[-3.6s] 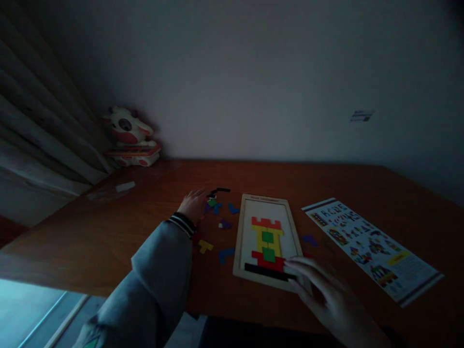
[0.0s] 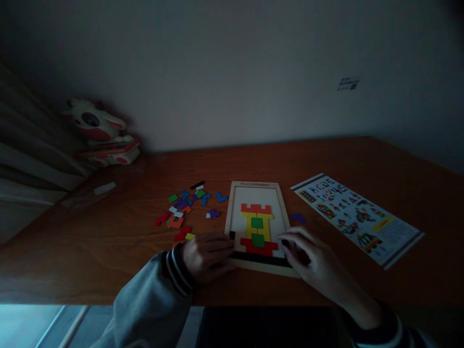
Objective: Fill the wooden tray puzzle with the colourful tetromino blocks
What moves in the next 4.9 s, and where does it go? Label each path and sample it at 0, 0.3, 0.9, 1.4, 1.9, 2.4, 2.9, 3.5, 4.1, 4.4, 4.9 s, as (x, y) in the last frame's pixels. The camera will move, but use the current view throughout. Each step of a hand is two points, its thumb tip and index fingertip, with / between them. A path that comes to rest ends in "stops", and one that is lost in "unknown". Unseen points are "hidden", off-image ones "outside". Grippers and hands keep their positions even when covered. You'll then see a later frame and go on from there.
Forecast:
purple T-shaped block: (298, 217) (298, 217) (298, 217) (298, 217) (299, 221) (313, 220) (307, 232) (303, 228) (279, 250) (279, 250) (276, 252)
purple T-shaped block: (215, 214) (215, 214) (215, 214) (215, 214) (215, 214) (215, 214) (213, 215) (219, 215) (236, 244) (235, 244) (240, 249)
left hand: (234, 267)/(237, 253) (234, 269)/(237, 253) (228, 253)/(235, 245) (198, 232)/(200, 219) (178, 258)/(177, 240) (194, 239)/(196, 226) (212, 215)/(214, 209) (217, 220)/(216, 213) (236, 255)/(237, 249) (237, 253)/(239, 248) (239, 258)/(242, 249)
right hand: (286, 248)/(278, 240) (299, 239)/(290, 231) (315, 232)/(310, 223) (304, 234)/(297, 219) (296, 223)/(295, 215) (310, 225)/(313, 217) (311, 234)/(308, 223) (305, 236)/(305, 222) (282, 256)/(281, 243) (282, 258)/(279, 242) (284, 262)/(271, 249)

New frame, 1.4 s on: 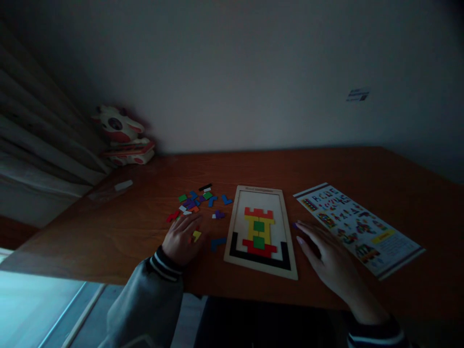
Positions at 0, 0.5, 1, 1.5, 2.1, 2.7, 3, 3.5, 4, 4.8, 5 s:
purple T-shaped block: (300, 224) (299, 226) (312, 227) (305, 237) (301, 233) (277, 251) stops
purple T-shaped block: (220, 215) (220, 215) (220, 215) (219, 215) (224, 216) (238, 243) (238, 242) (242, 247) hidden hidden hidden
left hand: (205, 229)/(207, 218) (186, 251)/(186, 235) (201, 235)/(203, 224) (218, 216)/(220, 210) (222, 220)/(221, 214) (238, 252)/(239, 248) (239, 251)/(241, 247) (240, 256)/(244, 248) (249, 241)/(253, 221) (249, 233)/(254, 219) (251, 229)/(256, 215)
right hand: (302, 239)/(296, 224) (296, 228)/(296, 221) (308, 231)/(312, 223) (308, 239)/(307, 229) (303, 241)/(304, 228) (281, 257)/(280, 245) (280, 259)/(279, 244) (281, 263)/(271, 250) (274, 243)/(266, 226) (274, 236)/(263, 224) (270, 231)/(261, 220)

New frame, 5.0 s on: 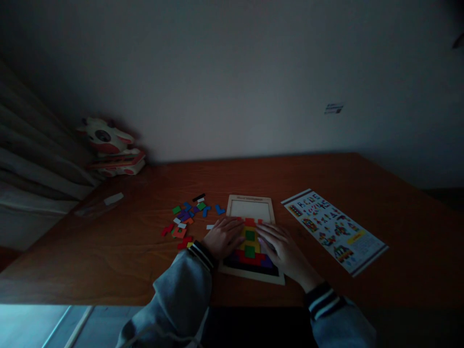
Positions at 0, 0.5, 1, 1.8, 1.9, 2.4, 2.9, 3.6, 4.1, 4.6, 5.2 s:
left hand: (244, 239)/(248, 225) (244, 241)/(248, 229) (243, 239)/(248, 231) (243, 240)/(248, 231) (243, 239)/(248, 231) (225, 259)/(229, 246) (223, 275)/(230, 265) (224, 279)/(231, 267) (223, 275)/(230, 264) (249, 244)/(249, 232) (249, 245)/(250, 234)
right hand: (262, 240)/(253, 230) (260, 241)/(253, 234) (260, 242)/(252, 235) (261, 241)/(253, 235) (264, 240)/(255, 234) (288, 267)/(281, 256) (281, 280)/(277, 258) (289, 263)/(289, 248) (292, 260)/(291, 245) (263, 236)/(252, 228) (260, 239)/(251, 232)

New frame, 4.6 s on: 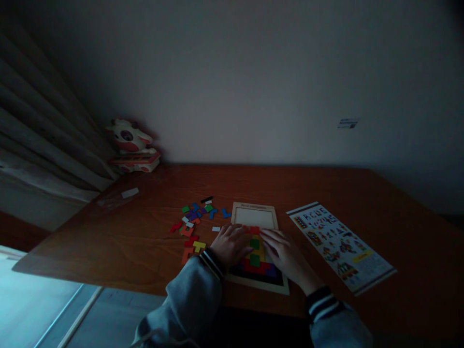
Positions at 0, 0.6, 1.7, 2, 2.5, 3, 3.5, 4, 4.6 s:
orange U-shaped block: (187, 231) (187, 231) (187, 231) (187, 231) (188, 231) (189, 230) (205, 222) (209, 236) (210, 235)
left hand: (252, 249)/(253, 238) (252, 251)/(253, 240) (183, 270)/(192, 253) (188, 271)/(193, 253) (192, 232)/(188, 228) (190, 231)/(184, 226) (210, 225)/(207, 216) (213, 236)/(211, 227) (195, 218)/(195, 211)
right hand: (266, 243)/(257, 234) (263, 246)/(255, 238) (289, 265)/(286, 251) stops

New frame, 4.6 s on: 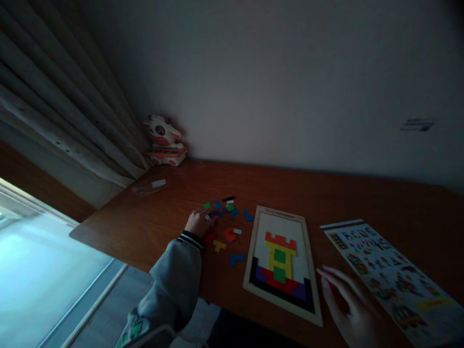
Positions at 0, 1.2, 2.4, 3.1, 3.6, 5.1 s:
purple L-shaped block: hidden (211, 210) (221, 208) (224, 210) (228, 217) (252, 247)
purple L-shaped block: hidden hidden (218, 209) (222, 211) (226, 217) (249, 247)
left hand: (216, 215)/(216, 208) (214, 211)/(217, 207) (223, 211)/(224, 205) (227, 212)/(229, 207) (228, 217)/(231, 214) (250, 248)/(253, 243)
right hand: (325, 287)/(321, 272) (324, 286)/(319, 272) (324, 287)/(319, 272) (323, 286)/(319, 272) (324, 286)/(318, 272) (266, 287)/(265, 266)

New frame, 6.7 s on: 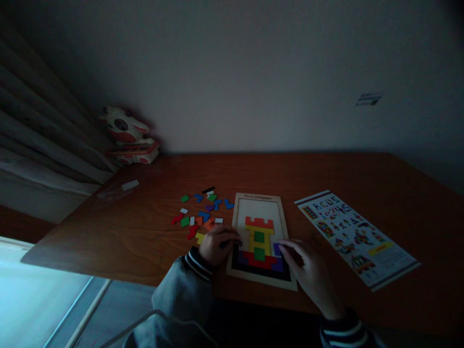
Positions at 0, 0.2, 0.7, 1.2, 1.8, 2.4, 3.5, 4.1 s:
purple L-shaped block: (238, 242) (237, 241) (236, 237) (236, 236) (235, 238) (231, 230) stops
left hand: (232, 240)/(241, 240) (231, 239)/(239, 239) (233, 241)/(240, 235) (234, 237)/(239, 235) (232, 238)/(239, 239) (228, 236)/(231, 231) (229, 234)/(236, 229) (231, 238)/(238, 236)
right hand: (283, 249)/(279, 244) (284, 249)/(278, 244) (283, 250)/(278, 244) (281, 250)/(278, 244) (285, 248)/(283, 242) (292, 246)/(290, 239) stops

